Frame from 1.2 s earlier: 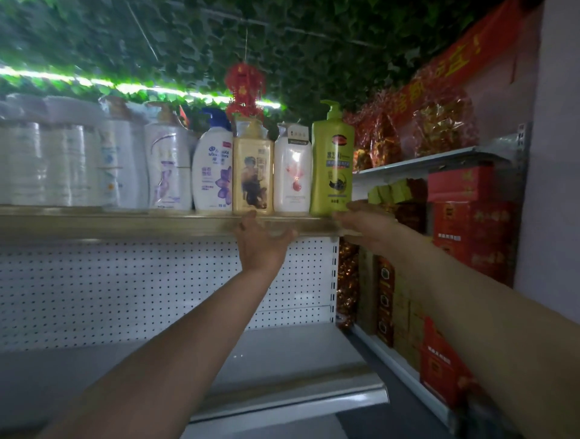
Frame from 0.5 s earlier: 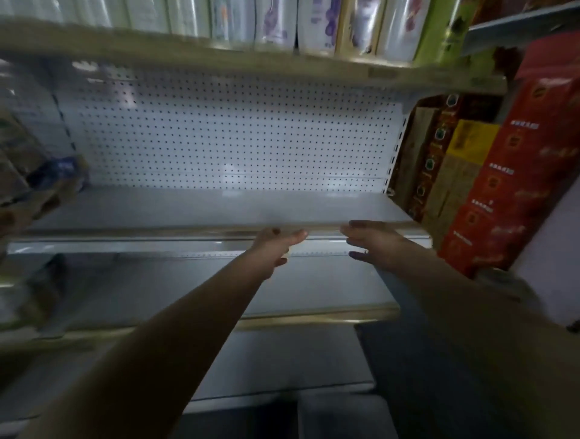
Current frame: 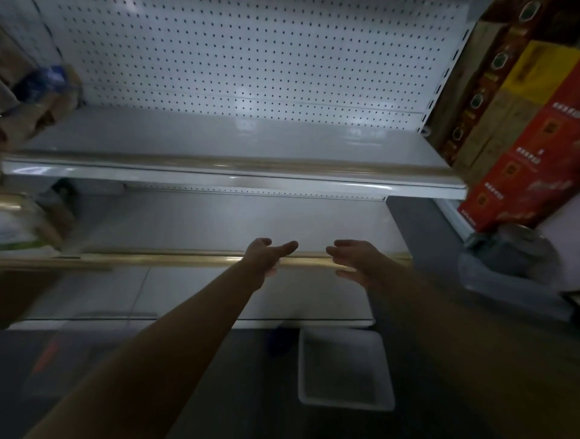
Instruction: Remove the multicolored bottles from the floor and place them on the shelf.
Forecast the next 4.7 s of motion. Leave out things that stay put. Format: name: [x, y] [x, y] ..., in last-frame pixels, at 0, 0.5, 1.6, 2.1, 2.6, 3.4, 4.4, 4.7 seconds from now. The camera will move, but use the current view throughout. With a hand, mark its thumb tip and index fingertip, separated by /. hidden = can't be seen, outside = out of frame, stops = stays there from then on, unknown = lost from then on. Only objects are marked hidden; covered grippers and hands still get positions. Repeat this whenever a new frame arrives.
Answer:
blue pump shampoo bottle: [282, 340] [282, 340] [282, 340] [280, 344] [279, 341] [285, 334] [327, 281] [344, 255]
left hand: [298, 243]/[273, 241] [291, 312]/[279, 314] [275, 350]/[264, 346] [277, 346]/[272, 338] [275, 347]/[271, 336] [278, 339]/[277, 332] [321, 294]/[313, 285] [331, 261]/[330, 253]
right hand: [325, 251]/[332, 247] [320, 317]/[321, 313] [295, 347]/[299, 343] [288, 347]/[290, 340] [282, 346]/[283, 340] [285, 340]/[286, 332] [324, 295]/[329, 284] [346, 260]/[348, 252]

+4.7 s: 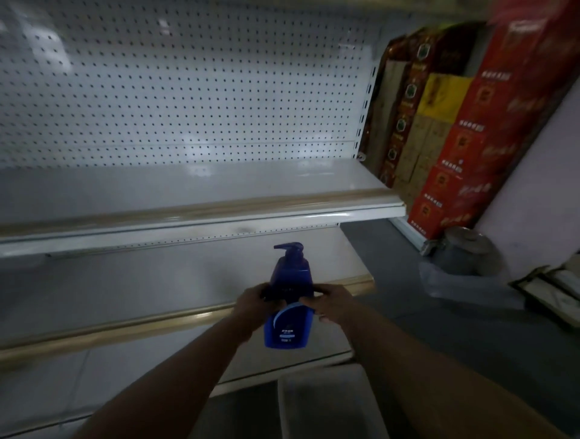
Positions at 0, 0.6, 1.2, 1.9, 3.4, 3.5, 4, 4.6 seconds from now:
blue pump shampoo bottle: [290, 300] [296, 199] [339, 97] [417, 21] outside outside outside outside
left hand: [285, 304]/[284, 295] [293, 186]/[291, 185] [339, 58]/[331, 76] outside outside outside outside outside
right hand: [302, 300]/[303, 290] [312, 182]/[315, 186] [364, 56]/[359, 83] outside outside outside outside outside

